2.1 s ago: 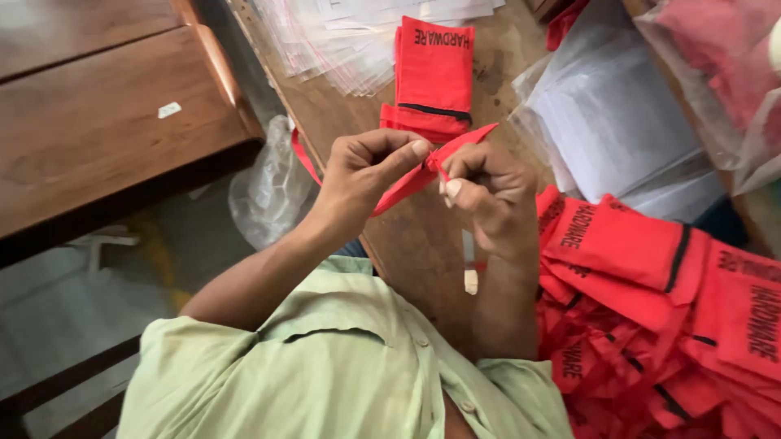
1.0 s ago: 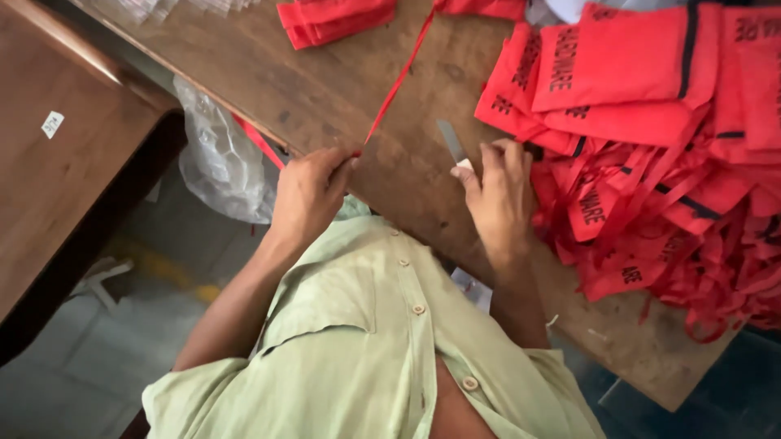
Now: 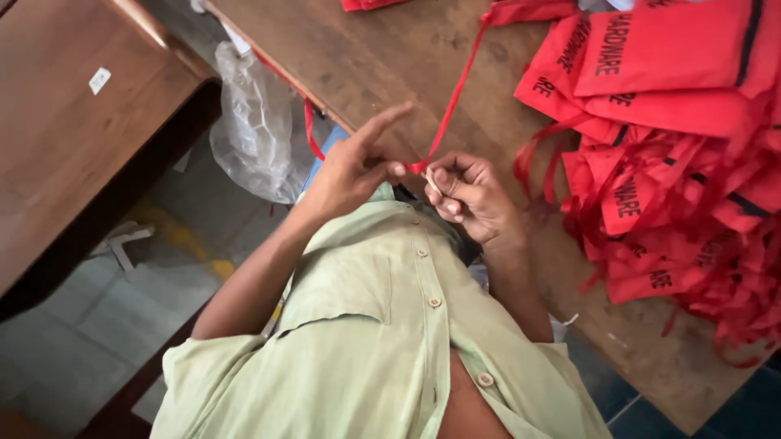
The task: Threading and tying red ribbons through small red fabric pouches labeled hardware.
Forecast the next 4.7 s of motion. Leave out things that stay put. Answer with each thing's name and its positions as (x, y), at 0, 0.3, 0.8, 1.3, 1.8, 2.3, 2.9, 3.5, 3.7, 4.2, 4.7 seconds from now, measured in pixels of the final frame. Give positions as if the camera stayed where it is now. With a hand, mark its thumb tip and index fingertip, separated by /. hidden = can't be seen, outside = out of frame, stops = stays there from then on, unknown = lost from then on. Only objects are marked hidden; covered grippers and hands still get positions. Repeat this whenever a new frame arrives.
red HARDWARE pouch: (532, 11) (532, 11) (532, 11) (532, 11) (496, 16) (484, 1) outside (617, 36) stops
red HARDWARE pouch: outside outside outside outside outside outside outside outside outside outside (474, 35)
blade with taped handle: (431, 178) (438, 191) (441, 199) (489, 141) (480, 66) (467, 88) (435, 143) (435, 143) (435, 143) (435, 143) (428, 140)
long red ribbon: (417, 166) (437, 178) (435, 181) (356, 103) (201, 90) (244, 91) (256, 98) (321, 90) (330, 110) (337, 137) (348, 136)
left hand: (400, 169)/(407, 112) (421, 177)/(452, 161) (410, 170)/(445, 165) (360, 121)/(343, 49) (206, 86)/(176, 68) (244, 87)/(226, 64) (274, 92)/(265, 81) (316, 103)/(320, 94) (315, 115)/(319, 107) (325, 139)/(329, 130) (338, 137)/(344, 128)
right hand: (442, 171)/(433, 173) (455, 191)/(450, 193) (457, 196)/(448, 198) (506, 164)/(501, 166) (467, 87)/(482, 51) (478, 82)/(486, 41) (492, 38)/(480, 12) (695, 21)/(673, 19) (416, 14)/outside outside (456, 145)/(446, 118)

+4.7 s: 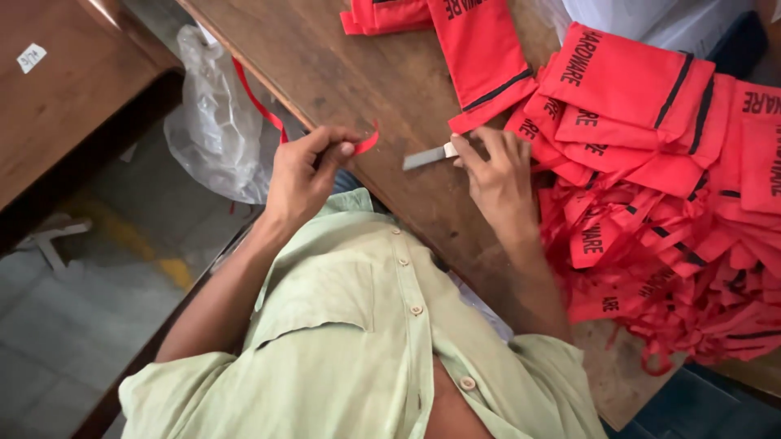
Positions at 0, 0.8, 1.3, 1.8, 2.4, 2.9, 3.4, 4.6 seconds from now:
red HARDWARE pouch: (481, 51) (481, 51) (466, 54) (453, 85) (451, 95) (452, 95) (453, 98) (452, 103)
blade with taped handle: (432, 155) (380, 99) stops
long red ribbon: (359, 146) (448, 177) (439, 195) (358, 131) (354, 130) (358, 125) stops
left hand: (349, 147)/(355, 139) (433, 177)/(436, 185) (447, 134)/(470, 118) (447, 172)/(462, 159) (449, 176)/(454, 163) (451, 173)/(452, 165) (452, 169)/(454, 167) (455, 173)/(453, 172)
right hand: (460, 163)/(454, 137) (440, 192)/(433, 169) (502, 179)/(486, 178) (468, 140)/(452, 140) (480, 152)/(467, 153) (480, 155)/(465, 157) stops

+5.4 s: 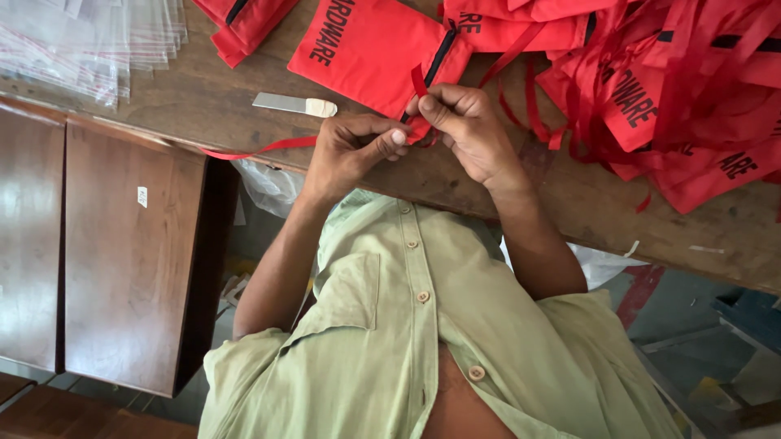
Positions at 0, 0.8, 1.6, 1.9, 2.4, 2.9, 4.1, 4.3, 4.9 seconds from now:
right hand: (426, 102)/(415, 110) (425, 101)/(415, 110) (427, 102)/(415, 110) (425, 101)/(414, 110) (429, 106)/(419, 111) (441, 158)/(431, 152) (446, 153)/(440, 178) (445, 150)/(440, 176) (441, 143)/(440, 171)

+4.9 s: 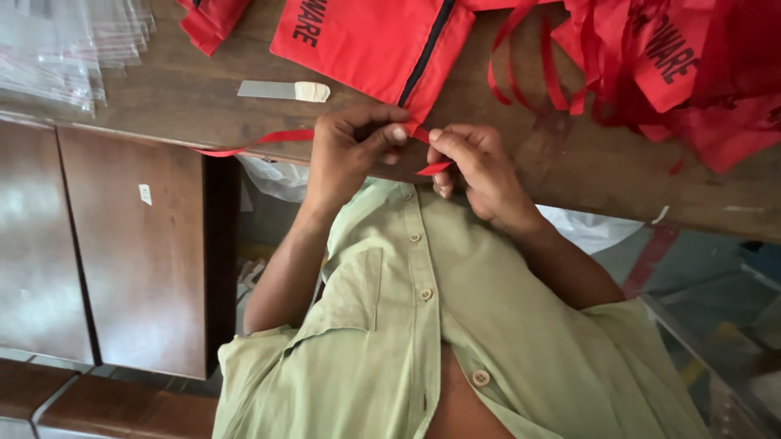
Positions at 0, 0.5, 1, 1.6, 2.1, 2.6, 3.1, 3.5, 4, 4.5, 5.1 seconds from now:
red HARDWARE pouch: (372, 39) (371, 43) (368, 42) (365, 48) (370, 51) (376, 54) (375, 54) (375, 53) (377, 36) (374, 53) (372, 49)
long red ribbon: (288, 135) (285, 135) (288, 137) (291, 139) (292, 139) (294, 141) (293, 141) (295, 143) (293, 145) (289, 152) (290, 142)
left hand: (402, 127)/(407, 112) (403, 133)/(404, 118) (405, 136)/(409, 123) (406, 142)/(407, 125) (408, 145)/(407, 131) (396, 138)/(401, 116) (398, 137)/(405, 120) (399, 142)/(408, 130) (403, 149)/(406, 132) (399, 152)/(407, 135) (399, 143)/(397, 124)
right hand: (437, 132)/(437, 161) (434, 133)/(432, 161) (423, 135)/(418, 155) (430, 148)/(427, 154) (431, 145)/(426, 158) (430, 142)/(425, 155) (432, 144)/(427, 156) (434, 146)/(429, 160) (427, 147)/(418, 160) (424, 152)/(417, 163) (433, 142)/(428, 155)

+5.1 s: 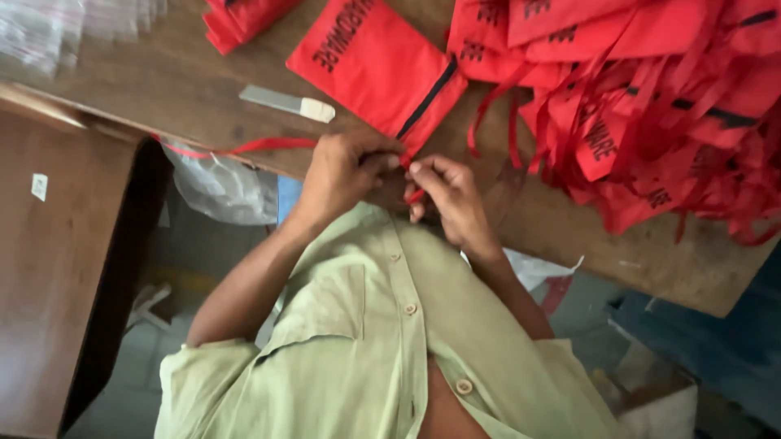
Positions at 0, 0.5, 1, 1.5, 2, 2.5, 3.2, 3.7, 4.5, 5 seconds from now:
red HARDWARE pouch: (378, 71) (380, 73) (378, 69) (380, 65) (378, 54) (367, 68) (361, 73) (354, 133) (344, 267) (357, 252)
long red ribbon: (281, 143) (284, 130) (285, 135) (280, 132) (267, 142) (236, 175) (245, 190) (206, 204) (190, 224) (227, 224)
left hand: (393, 160)/(394, 143) (400, 161)/(404, 149) (403, 162)/(402, 146) (392, 145)/(394, 137) (389, 157)/(399, 136) (372, 158)/(359, 128) (381, 179)/(378, 165) (345, 180)/(373, 183) (333, 208)/(313, 179) (336, 211)/(320, 175)
right hand: (418, 165)/(410, 177) (419, 162)/(412, 174) (414, 163)/(404, 171) (417, 165)/(411, 166) (399, 159)/(407, 126) (380, 148)/(383, 137) (410, 144)/(409, 147) (448, 153)/(446, 142) (322, 176)/(308, 171) (362, 139)/(348, 134)

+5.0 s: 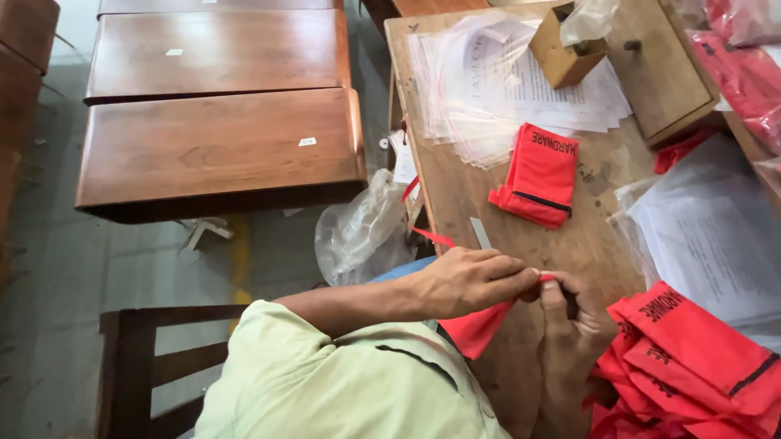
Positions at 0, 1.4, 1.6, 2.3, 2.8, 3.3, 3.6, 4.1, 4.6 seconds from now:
red HARDWARE pouch: (478, 324) (483, 299) (477, 297) (495, 293) (494, 295) (523, 307) (525, 306) (519, 319) (508, 303)
long red ribbon: (434, 238) (444, 219) (443, 216) (444, 203) (451, 225) (464, 233) (488, 225) (480, 227) (469, 223)
left hand: (504, 294)/(534, 272) (524, 248)/(534, 259) (527, 259)/(534, 266) (510, 270)/(529, 255) (534, 266)/(544, 271) (526, 300)/(546, 284) (539, 294)/(560, 278) (530, 300)/(563, 295) (532, 278)/(531, 286)
right hand: (547, 281)/(544, 272) (528, 270)/(552, 261) (548, 265)/(556, 258) (585, 278)/(579, 279) (535, 299)/(537, 282) (562, 291)/(570, 283) (565, 285)/(569, 277) (545, 300)/(538, 300) (550, 285)/(555, 279)

